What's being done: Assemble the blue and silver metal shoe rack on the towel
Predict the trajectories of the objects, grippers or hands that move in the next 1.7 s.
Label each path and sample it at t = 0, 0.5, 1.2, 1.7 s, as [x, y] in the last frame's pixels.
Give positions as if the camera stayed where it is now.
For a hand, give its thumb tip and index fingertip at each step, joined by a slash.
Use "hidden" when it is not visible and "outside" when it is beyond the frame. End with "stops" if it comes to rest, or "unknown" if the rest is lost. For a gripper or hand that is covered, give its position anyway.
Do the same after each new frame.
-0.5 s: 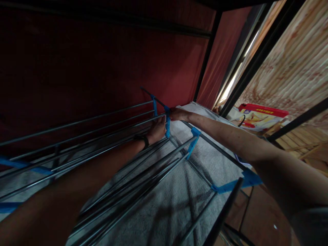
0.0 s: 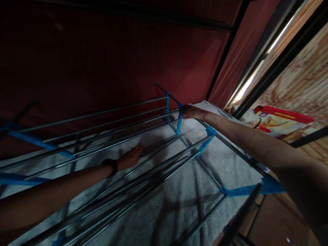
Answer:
left hand: [139, 158]/[144, 150] [142, 152]/[142, 154] stops

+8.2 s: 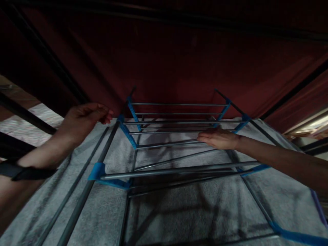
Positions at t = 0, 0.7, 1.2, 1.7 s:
silver metal rod: [187, 142] [181, 144] stops
left hand: [108, 113]/[112, 115] [138, 152]/[138, 145] [139, 147]/[138, 144] [136, 145]/[137, 142]
right hand: [206, 140]/[199, 141] [147, 151]/[145, 149] [145, 150]/[139, 148] [138, 147]/[135, 145]

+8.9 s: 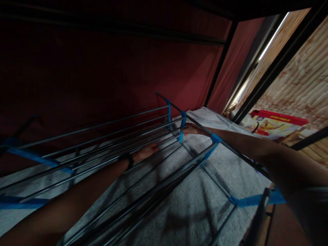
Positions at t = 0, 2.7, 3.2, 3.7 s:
blue and silver metal shoe rack: [146, 161] [125, 209] stops
silver metal rod: hidden [150, 149] outside [124, 243]
right hand: [180, 133]/[181, 133] [214, 115]/[209, 113] [242, 128]/[235, 122] [239, 143]/[232, 136]

